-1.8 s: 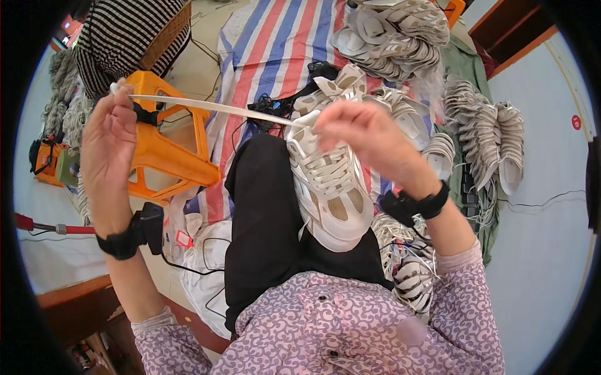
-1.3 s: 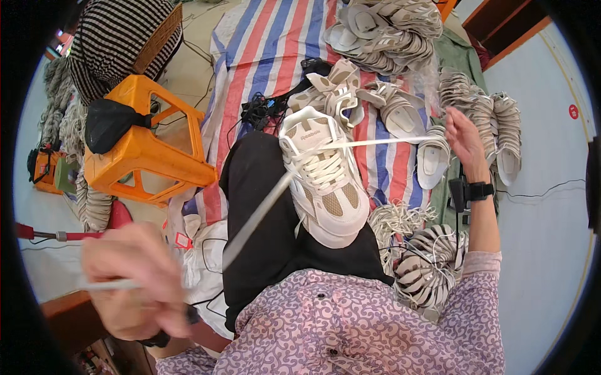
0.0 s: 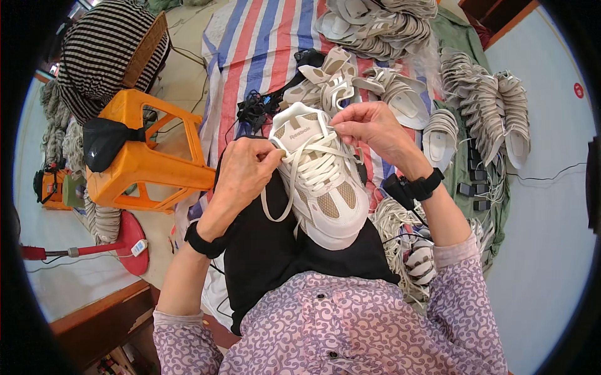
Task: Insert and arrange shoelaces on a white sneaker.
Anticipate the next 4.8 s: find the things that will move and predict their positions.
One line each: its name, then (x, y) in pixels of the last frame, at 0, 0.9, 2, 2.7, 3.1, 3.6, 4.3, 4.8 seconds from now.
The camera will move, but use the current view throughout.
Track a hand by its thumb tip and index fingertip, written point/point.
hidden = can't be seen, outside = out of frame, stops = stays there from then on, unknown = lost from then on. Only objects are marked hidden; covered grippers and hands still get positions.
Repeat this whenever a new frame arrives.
flat white shoelace: (308, 155) (297, 173) (306, 155) (308, 148) (313, 145) (314, 151) (305, 161) (309, 148)
left hand: (277, 152)/(271, 160) (278, 152)/(275, 163) (268, 168)/(265, 163) (271, 150)/(267, 153) (287, 152)/(281, 150) (300, 127)/(304, 123) (319, 132)/(317, 132) (265, 109)/(262, 111)
right hand: (339, 127)/(334, 126) (293, 151)/(289, 147) (341, 77)/(338, 83) (379, 62)/(369, 63) (405, 37)/(395, 35) (349, 114)/(346, 113) (330, 154)/(329, 145) (322, 127)/(323, 125)

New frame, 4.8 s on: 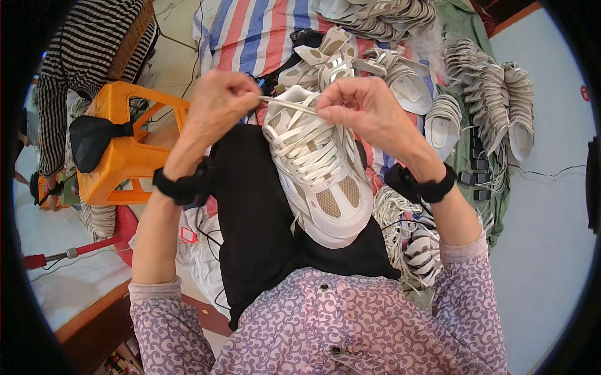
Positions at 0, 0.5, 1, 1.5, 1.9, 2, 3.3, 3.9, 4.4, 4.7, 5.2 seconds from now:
white and beige laced sneaker upper: (317, 169) (317, 169) (317, 169) (324, 173) (278, 138) (267, 133) (316, 172) (349, 145) (408, 182) (431, 156) (433, 144)
nested laced sneaker uppers: hidden hidden hidden (330, 236) (328, 200) (326, 197) (339, 234) (383, 190) (408, 197) (426, 166) (430, 153)
flat white shoelace: (305, 139) (299, 133) (301, 133) (303, 141) (259, 106) (252, 106) (288, 140) (314, 130) hidden hidden hidden
left hand: (256, 95)/(253, 97) (154, 168)/(154, 169) (164, 176)/(166, 174) (287, 112)/(286, 113) (247, 79)/(248, 84) (241, 77)/(241, 82) (274, 95)/(280, 103) (314, 83)/(311, 84) (346, 129)/(352, 126) (222, 106)/(226, 107) (235, 112)/(238, 113)
right hand: (320, 116)/(321, 113) (326, 107)/(321, 110) (364, 117)/(356, 117) (359, 185)/(355, 161) (361, 193)/(357, 165) (362, 191)/(358, 163) (363, 198)/(358, 168) (387, 184)/(374, 154) (427, 180)/(419, 180) (447, 161)/(448, 164) (448, 149)/(451, 150)

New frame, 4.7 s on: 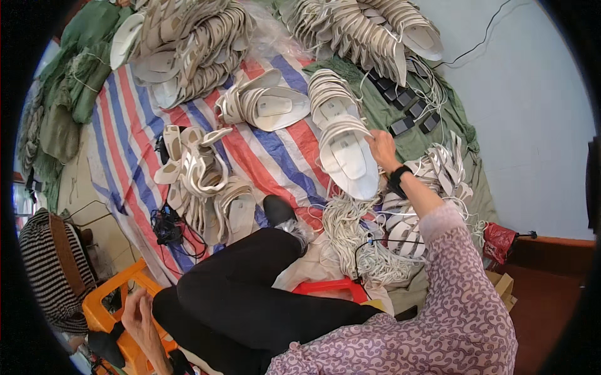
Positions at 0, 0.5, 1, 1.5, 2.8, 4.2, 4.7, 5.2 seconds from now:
white and beige laced sneaker upper: (346, 150) (344, 130) (337, 133) stops
nested laced sneaker uppers: (349, 161) (349, 140) (342, 144) stops
nested white and beige Reebok uppers: (263, 103) (263, 103) (263, 103) (262, 102) (224, 321) (234, 324) (223, 306) (223, 306)
left hand: (141, 297)/(145, 293) (149, 296)/(153, 291) (152, 291)/(158, 290) (158, 292)/(163, 288) (163, 335)/(160, 322) (175, 296)/(166, 279) (193, 358)/(186, 347) (211, 355)/(209, 349)
right hand: (367, 138)/(370, 138) (363, 119)/(367, 118) (356, 135)/(360, 123) (297, 90)/(292, 82) (271, 350)/(254, 342) (189, 280)/(174, 258) (338, 230)/(337, 231) (351, 206)/(348, 204)

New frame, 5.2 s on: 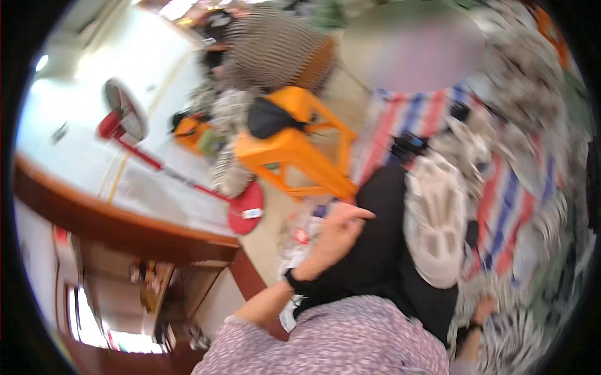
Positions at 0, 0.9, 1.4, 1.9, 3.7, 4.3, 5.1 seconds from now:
flat white shoelace: hidden hidden hidden hidden (422, 247) (425, 289) (398, 306)
left hand: (353, 226)/(360, 222) (384, 236)/(396, 226) (334, 229)/(339, 226) (343, 220)/(349, 219) (229, 232)/(234, 231) (268, 196)/(271, 199) (376, 286)/(362, 295)
right hand: (467, 291)/(467, 288) (496, 265)/(493, 274) (455, 302)/(457, 298) (468, 286)/(466, 289) unknown

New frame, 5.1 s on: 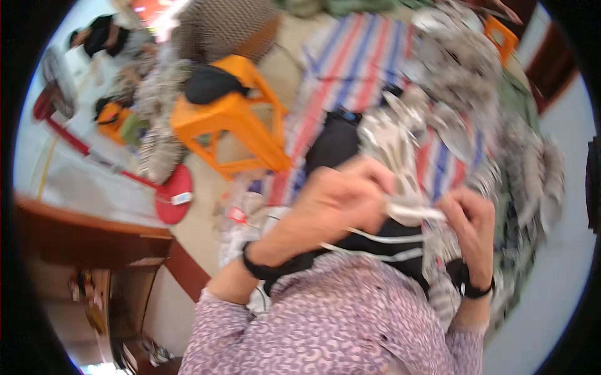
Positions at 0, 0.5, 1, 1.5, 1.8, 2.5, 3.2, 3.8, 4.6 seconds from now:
flat white shoelace: (394, 238) (411, 190) (402, 196) (390, 187) (359, 136) (310, 104) (392, 142) (385, 161) (387, 167)
left hand: (381, 209)/(364, 225) (272, 134)/(262, 162) (356, 177)/(361, 181) (342, 162)/(348, 167) (242, 81)/(249, 79) (254, 46)/(255, 46) (447, 122)/(450, 130) (309, 69)/(314, 72) (302, 160)/(304, 172)
right hand: (445, 202)/(441, 209) (533, 219)/(529, 223) (445, 187)/(441, 187) (417, 171)/(419, 170) (427, 168)/(428, 167) (317, 129)/(318, 131) (414, 79)/(413, 81) (450, 116)/(447, 114) (449, 150)/(448, 151)

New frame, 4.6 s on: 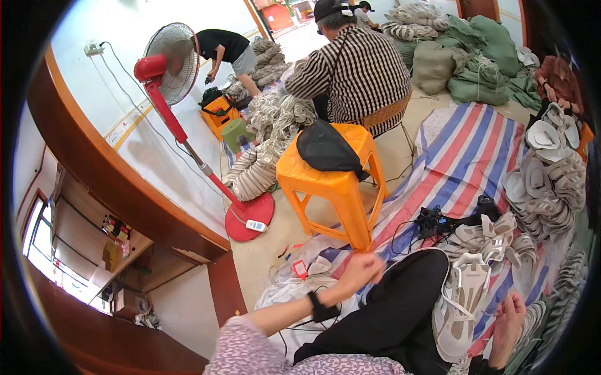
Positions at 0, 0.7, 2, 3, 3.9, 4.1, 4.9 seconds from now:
nested white and beige Reebok uppers: (460, 307) (460, 307) (463, 306) (457, 307) (452, 307) (452, 308) (449, 294)
flat white shoelace: (451, 298) (442, 288) (456, 307) (446, 318) (443, 316) (442, 316) hidden
left hand: (382, 263)/(379, 274) (352, 320)/(350, 321) (435, 308)/(438, 305) (441, 303)/(439, 305) (439, 304)/(436, 304) (439, 304)/(436, 305) (426, 303)/(431, 302)
right hand: (509, 295)/(508, 296) (497, 308)/(497, 307) (473, 313)/(475, 311) (466, 315)/(470, 311) (461, 316)/(465, 315) (457, 315)/(462, 313) (453, 316)/(453, 307)

